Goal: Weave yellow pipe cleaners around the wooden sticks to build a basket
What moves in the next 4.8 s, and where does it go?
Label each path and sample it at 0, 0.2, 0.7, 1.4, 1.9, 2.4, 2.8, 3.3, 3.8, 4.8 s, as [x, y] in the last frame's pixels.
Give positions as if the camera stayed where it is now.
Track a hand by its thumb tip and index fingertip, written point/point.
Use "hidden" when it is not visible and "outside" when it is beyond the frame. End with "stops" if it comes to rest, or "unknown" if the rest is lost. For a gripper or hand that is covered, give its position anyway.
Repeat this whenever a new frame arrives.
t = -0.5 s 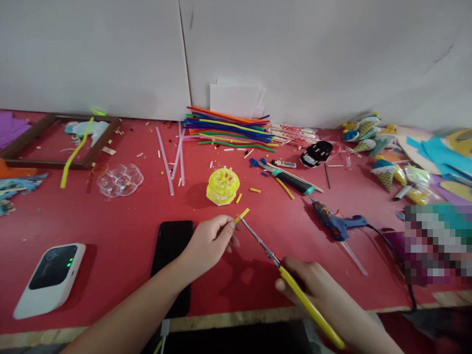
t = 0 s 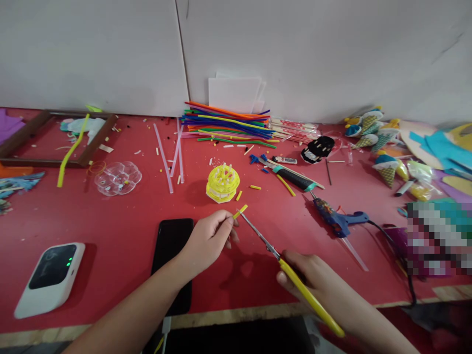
yellow-handled scissors: [283, 264] [282, 264] [281, 262] [288, 235] [299, 245] [288, 264] [316, 252] [325, 250] [352, 268] [289, 248]
yellow woven basket: [223, 183] [223, 183] [223, 183] [223, 183] [223, 183] [206, 169] stops
short yellow pipe cleaner piece: [239, 213] [239, 214] [238, 212] [242, 198] [244, 189] stops
longer yellow pipe cleaner piece: [286, 185] [286, 185] [286, 185] [286, 185] [286, 185] [286, 185] [286, 185] [289, 183] [292, 181] [237, 201]
left hand: [232, 220]/[234, 231] [232, 220]/[233, 232] [232, 219]/[234, 229] [229, 217]/[229, 212] [214, 208]/[209, 190] [216, 182]/[198, 147] [261, 247]/[250, 203] [284, 193]/[288, 189] [280, 183]/[284, 187] [234, 204]/[226, 203]
right hand: [267, 273]/[290, 283] [265, 273]/[290, 283] [265, 267]/[289, 281] [274, 241]/[298, 255] [287, 254]/[306, 267] [288, 271]/[299, 278] [297, 254]/[313, 275] [305, 252]/[318, 276] [318, 257]/[317, 277] [276, 253]/[295, 270]

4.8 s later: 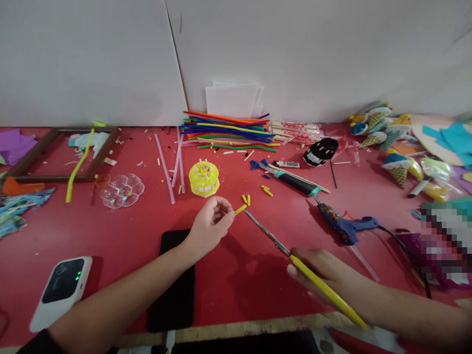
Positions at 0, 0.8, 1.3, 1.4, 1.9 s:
left hand: [236, 214]/[227, 213] [239, 216]/[229, 209] [242, 219]/[230, 211] stops

